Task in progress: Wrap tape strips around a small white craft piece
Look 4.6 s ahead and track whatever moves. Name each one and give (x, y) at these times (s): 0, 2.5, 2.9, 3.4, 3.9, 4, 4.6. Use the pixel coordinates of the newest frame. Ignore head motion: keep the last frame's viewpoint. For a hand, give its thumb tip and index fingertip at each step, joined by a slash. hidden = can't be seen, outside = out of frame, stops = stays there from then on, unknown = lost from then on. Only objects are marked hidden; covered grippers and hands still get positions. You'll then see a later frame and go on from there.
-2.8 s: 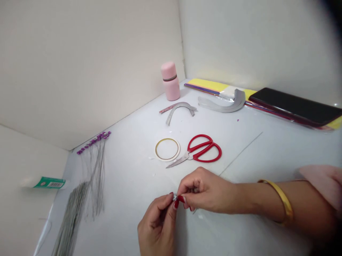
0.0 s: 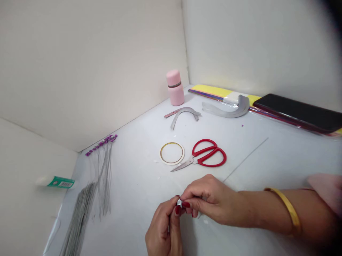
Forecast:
small white craft flower on a thin wire stem: (180, 203) (158, 209) (155, 199) (168, 201) (183, 205) (181, 204) (176, 201)
red-handled scissors: (201, 156) (201, 156) (194, 149) (213, 131) stops
left hand: (176, 207)/(180, 200) (155, 214)/(164, 211) (154, 202)/(158, 199) (164, 201)/(171, 203) (177, 207)/(185, 210) (177, 207)/(185, 211) (177, 202)/(176, 197)

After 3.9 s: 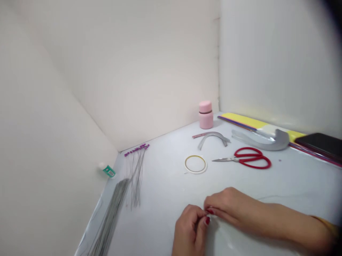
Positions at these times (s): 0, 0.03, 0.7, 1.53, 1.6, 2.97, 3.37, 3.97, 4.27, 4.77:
small white craft flower on a thin wire stem: (208, 215) (207, 213) (203, 208) (206, 211) (206, 211) (207, 215) (205, 207) stops
left hand: (203, 214)/(210, 221) (203, 214)/(210, 221) (204, 209)/(202, 207) (204, 220)/(209, 213) (204, 220)/(209, 214) unknown
right hand: (211, 204)/(213, 213) (210, 205)/(212, 215) (212, 207)/(205, 202) (213, 211)/(206, 214) (214, 211)/(207, 214) (216, 216)/(208, 221) (212, 208)/(207, 211) (213, 209)/(206, 212) (220, 213)/(214, 218) (223, 215)/(216, 218)

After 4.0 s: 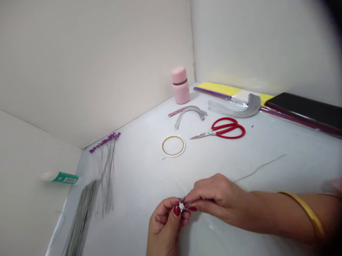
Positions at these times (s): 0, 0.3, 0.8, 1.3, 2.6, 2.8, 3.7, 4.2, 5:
left hand: (184, 206)/(179, 202) (183, 201)/(176, 198) (185, 203)/(178, 199) (186, 205)/(179, 200) (188, 208)/(185, 208) stops
right hand: (192, 205)/(184, 209) (201, 202)/(194, 209) (203, 204)/(196, 210) (203, 203)/(196, 209) (206, 203)/(202, 211) (205, 204)/(201, 210) (207, 205)/(201, 211) (206, 207)/(202, 216) (194, 203)/(192, 206)

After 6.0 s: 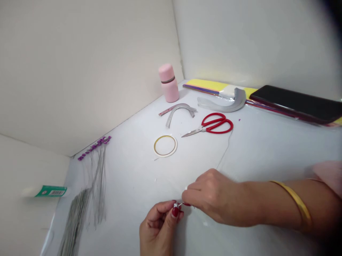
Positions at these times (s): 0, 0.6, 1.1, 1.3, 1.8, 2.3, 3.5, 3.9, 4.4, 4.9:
left hand: (180, 207)/(177, 205) (180, 206)/(177, 206) (178, 205)/(175, 205) (175, 204)/(172, 200) (180, 208)/(176, 205) (181, 209)/(177, 205) (179, 208)/(179, 208) (180, 207)/(179, 206) (179, 207)/(176, 205) (180, 208)/(177, 210)
right hand: (195, 199)/(196, 207) (199, 202)/(196, 209) (197, 200)/(195, 207) (195, 196)/(194, 204) (198, 199)/(194, 206) (195, 200)/(195, 207) (189, 211)/(191, 220) (186, 204)/(186, 212) (187, 200)/(187, 209) (187, 205)/(188, 215)

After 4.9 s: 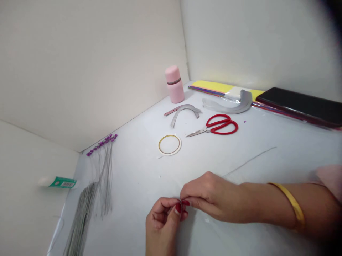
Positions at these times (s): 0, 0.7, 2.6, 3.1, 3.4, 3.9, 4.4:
right hand: (190, 200)/(190, 210) (198, 200)/(195, 208) unknown

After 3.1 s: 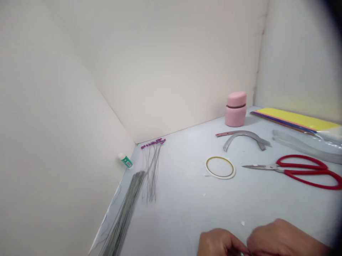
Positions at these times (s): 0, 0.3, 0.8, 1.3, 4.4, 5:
small white craft flower on a thin wire stem: hidden hidden (243, 236) (240, 232) (202, 157) (203, 161)

